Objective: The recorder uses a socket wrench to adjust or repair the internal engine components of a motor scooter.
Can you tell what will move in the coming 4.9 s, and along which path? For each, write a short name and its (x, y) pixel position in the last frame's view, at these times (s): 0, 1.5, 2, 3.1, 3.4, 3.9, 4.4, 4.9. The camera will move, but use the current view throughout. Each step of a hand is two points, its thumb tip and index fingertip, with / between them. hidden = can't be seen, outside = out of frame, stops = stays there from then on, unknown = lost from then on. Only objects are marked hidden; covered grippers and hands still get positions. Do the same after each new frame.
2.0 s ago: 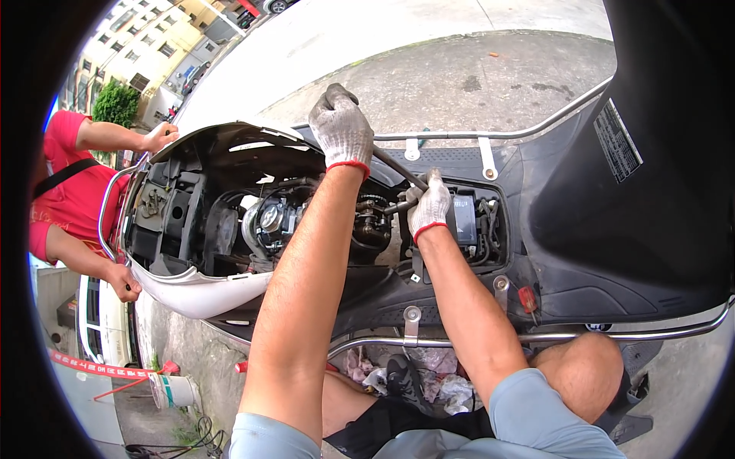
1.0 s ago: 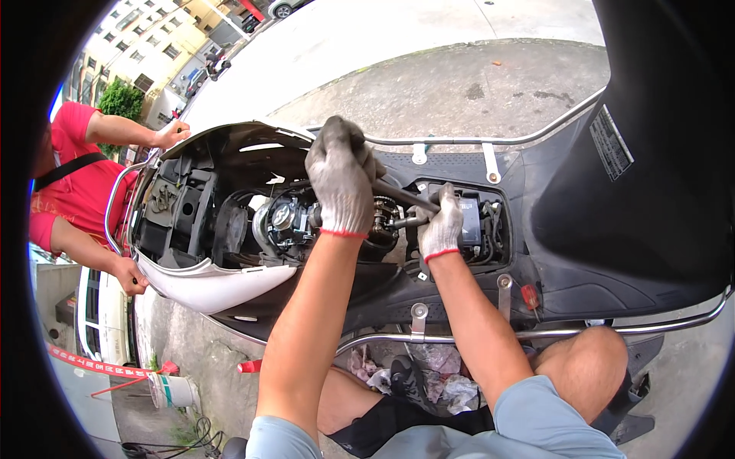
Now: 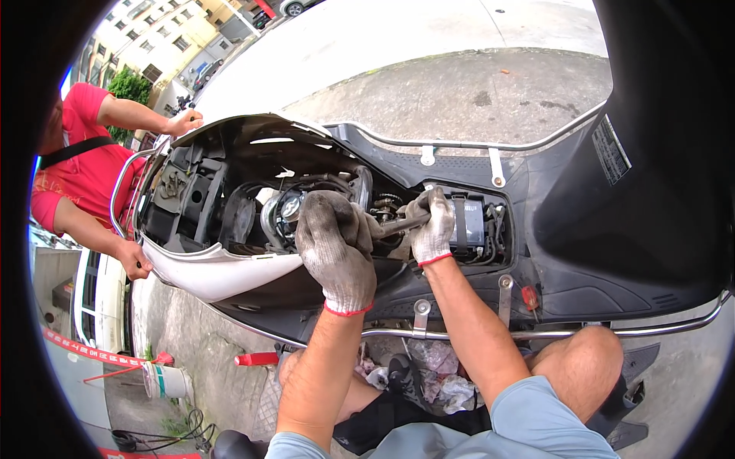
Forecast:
long L-shaped metal socket wrench: (392, 227) (397, 173) (398, 170) (389, 180) (388, 188) (392, 158) (397, 158) (407, 165)
left hand: (317, 192)/(340, 215) (353, 80)/(365, 99) (358, 77)/(371, 95) (328, 113)/(343, 127) (328, 128)/(343, 145) (330, 74)/(351, 91) (344, 67)/(355, 89) (357, 75)/(370, 93)
right hand: (439, 187)/(427, 201) (441, 186)/(426, 195) (442, 186)/(426, 195) (443, 172)/(430, 181) (439, 169)/(426, 181) (435, 164)/(422, 176) (437, 164)/(424, 173) (443, 169)/(432, 179)

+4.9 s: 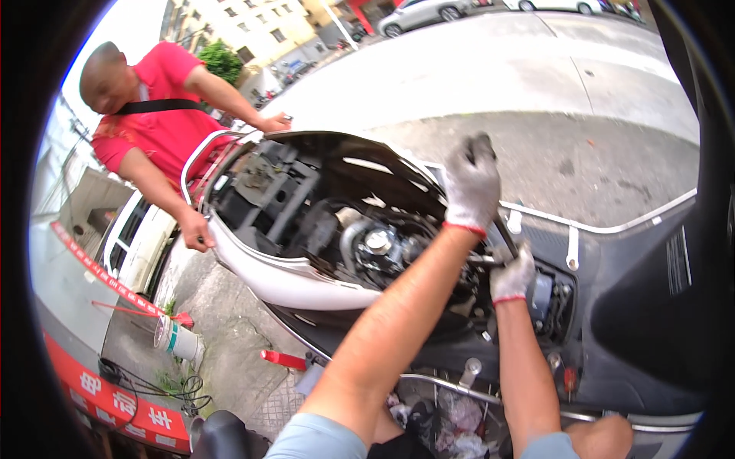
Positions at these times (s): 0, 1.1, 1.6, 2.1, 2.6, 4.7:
long L-shaped metal socket wrench: (501, 229) (489, 223) (500, 226) (505, 233) (492, 226) (485, 220)
left hand: (480, 133)/(487, 152) (462, 136)/(470, 158) (473, 137)/(480, 159) (480, 141)/(485, 161) (468, 141)/(475, 164) unknown
right hand: (527, 238)/(515, 246) (524, 234)/(511, 239) (530, 235)/(516, 244) (532, 236)/(519, 244) (523, 232)/(512, 239) (464, 267)/(466, 243)

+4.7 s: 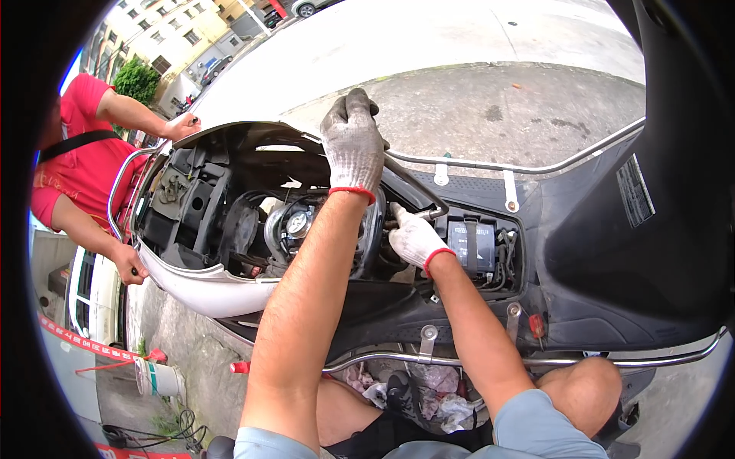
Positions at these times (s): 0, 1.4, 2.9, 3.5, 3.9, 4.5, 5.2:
long L-shaped metal socket wrench: (408, 179) (410, 176) (414, 169) (416, 164) (419, 171) (423, 228) (427, 228)
right hand: (395, 232)/(392, 207) (453, 178)/(440, 198) (455, 178)/(441, 195) (457, 181)/(443, 196) (462, 184)/(448, 197) (474, 219)/(461, 233) (471, 218)/(455, 232)

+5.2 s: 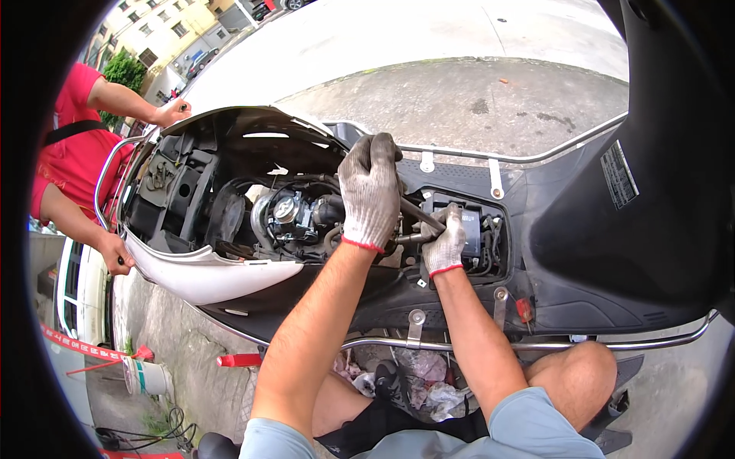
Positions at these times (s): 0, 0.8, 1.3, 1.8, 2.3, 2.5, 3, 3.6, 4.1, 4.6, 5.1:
long L-shaped metal socket wrench: (415, 212) (418, 236) (415, 221) (414, 218) (413, 211) (416, 207) (414, 204) (414, 199) (415, 199) (416, 194) (412, 185)
left hand: (385, 134)/(395, 158) (390, 176)/(401, 197) (378, 146)/(395, 169) (369, 141)/(382, 156) (388, 130)/(389, 144) (390, 120)/(393, 135) (392, 115)/(392, 131) (397, 107)/(395, 124) (393, 107)/(392, 126) (389, 114)/(395, 133) (385, 103)/(390, 122)
right hand: (457, 204)/(441, 218) (455, 207)/(442, 222) (454, 206)/(440, 220) (445, 203)/(430, 208) (447, 199)/(433, 206) (447, 201)/(435, 205) (448, 203)/(435, 208) (449, 204)/(435, 208) (448, 203)/(435, 208) (456, 188)/(440, 193) (449, 185)/(434, 190)

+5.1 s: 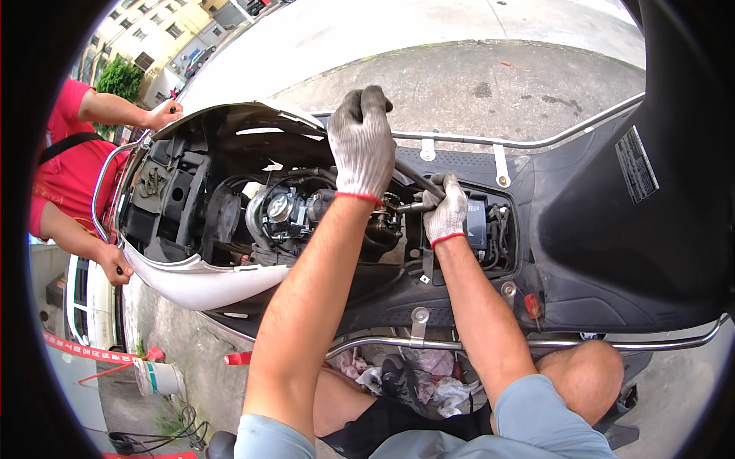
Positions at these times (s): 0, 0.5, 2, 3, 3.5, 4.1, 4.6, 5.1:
long L-shaped metal socket wrench: (412, 176) (420, 164) (423, 154) (396, 203) (402, 179) (409, 170) (409, 164) (412, 159)
left hand: (376, 90)/(384, 110) (391, 68)/(393, 87) (395, 58)/(394, 74) (354, 110)/(369, 138) (352, 68)/(364, 84) (373, 56)/(375, 76) (378, 56)/(379, 73) (382, 55)/(386, 71)
right hand: (453, 174)/(437, 180) (455, 172)/(440, 178) (456, 174)/(444, 177) (446, 188)/(429, 195) stops

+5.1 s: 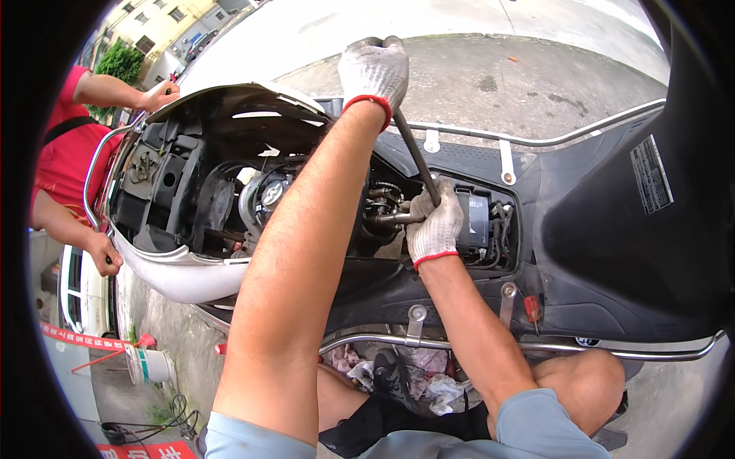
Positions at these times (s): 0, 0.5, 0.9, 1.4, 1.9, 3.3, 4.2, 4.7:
long L-shaped metal socket wrench: (415, 151) (424, 164) (404, 161) (397, 183) (411, 141) (408, 132) (425, 160) (418, 206)
left hand: (389, 41)/(391, 58) (394, 50)/(398, 69) (361, 51)/(378, 71) (355, 99)/(368, 122) (378, 31)/(382, 52) (375, 20)/(376, 38) (404, 51)/(408, 73) (390, 119)/(399, 143)
right hand: (447, 180)/(430, 186) (452, 185)/(441, 195) (456, 165)/(438, 169) (447, 157)/(429, 161) (445, 157)/(432, 173) (445, 150)/(434, 167) (466, 170)/(448, 177) (460, 194)/(444, 199)

